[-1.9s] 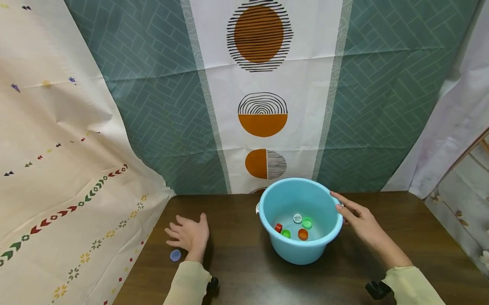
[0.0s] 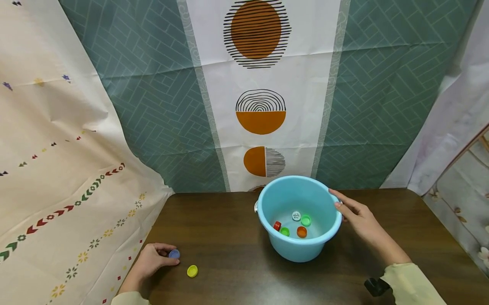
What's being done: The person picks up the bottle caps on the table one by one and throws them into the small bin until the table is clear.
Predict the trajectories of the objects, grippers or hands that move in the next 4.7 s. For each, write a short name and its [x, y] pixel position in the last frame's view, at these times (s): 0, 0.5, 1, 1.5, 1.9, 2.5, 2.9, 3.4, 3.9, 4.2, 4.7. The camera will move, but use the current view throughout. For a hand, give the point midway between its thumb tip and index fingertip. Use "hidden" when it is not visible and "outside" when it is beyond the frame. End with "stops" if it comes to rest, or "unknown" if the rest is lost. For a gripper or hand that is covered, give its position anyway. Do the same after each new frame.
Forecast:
blue bottle cap: [174, 254] [177, 247] [188, 225] [198, 208] [208, 201] [225, 189] [240, 186] [262, 184] [280, 188] [286, 190] [289, 189]
left hand: [174, 256] [177, 248] [188, 225] [197, 209] [208, 202] [226, 191] [240, 186] [263, 185] [282, 189] [287, 190] [290, 190]

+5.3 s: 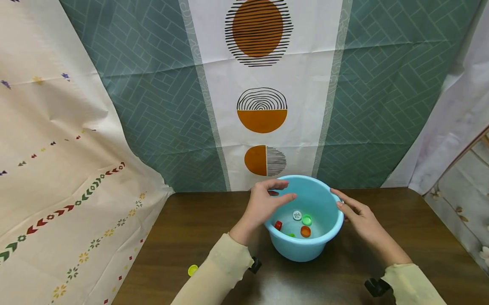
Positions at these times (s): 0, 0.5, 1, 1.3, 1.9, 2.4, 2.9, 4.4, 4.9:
yellow bottle cap: [193, 270] [193, 270] [193, 270] [193, 270] [193, 270] [193, 270] [193, 270] [197, 255] [200, 240]
left hand: [290, 190] [273, 190] [248, 193] [224, 198] [192, 219] [192, 249] [193, 265] [196, 258] [199, 242]

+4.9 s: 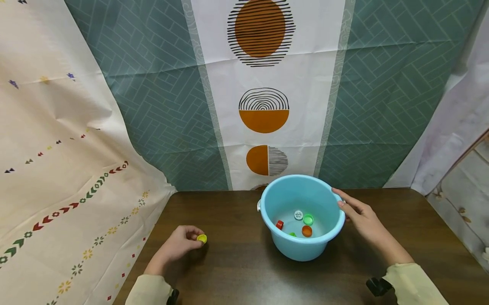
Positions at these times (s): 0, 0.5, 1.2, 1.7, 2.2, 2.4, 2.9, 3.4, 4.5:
yellow bottle cap: [202, 239] [202, 221] [211, 204] [221, 194] [231, 186] [237, 184] [253, 180] [265, 180] [286, 183]
left hand: [201, 241] [201, 222] [211, 206] [220, 196] [230, 189] [237, 187] [253, 182] [265, 183] [286, 185]

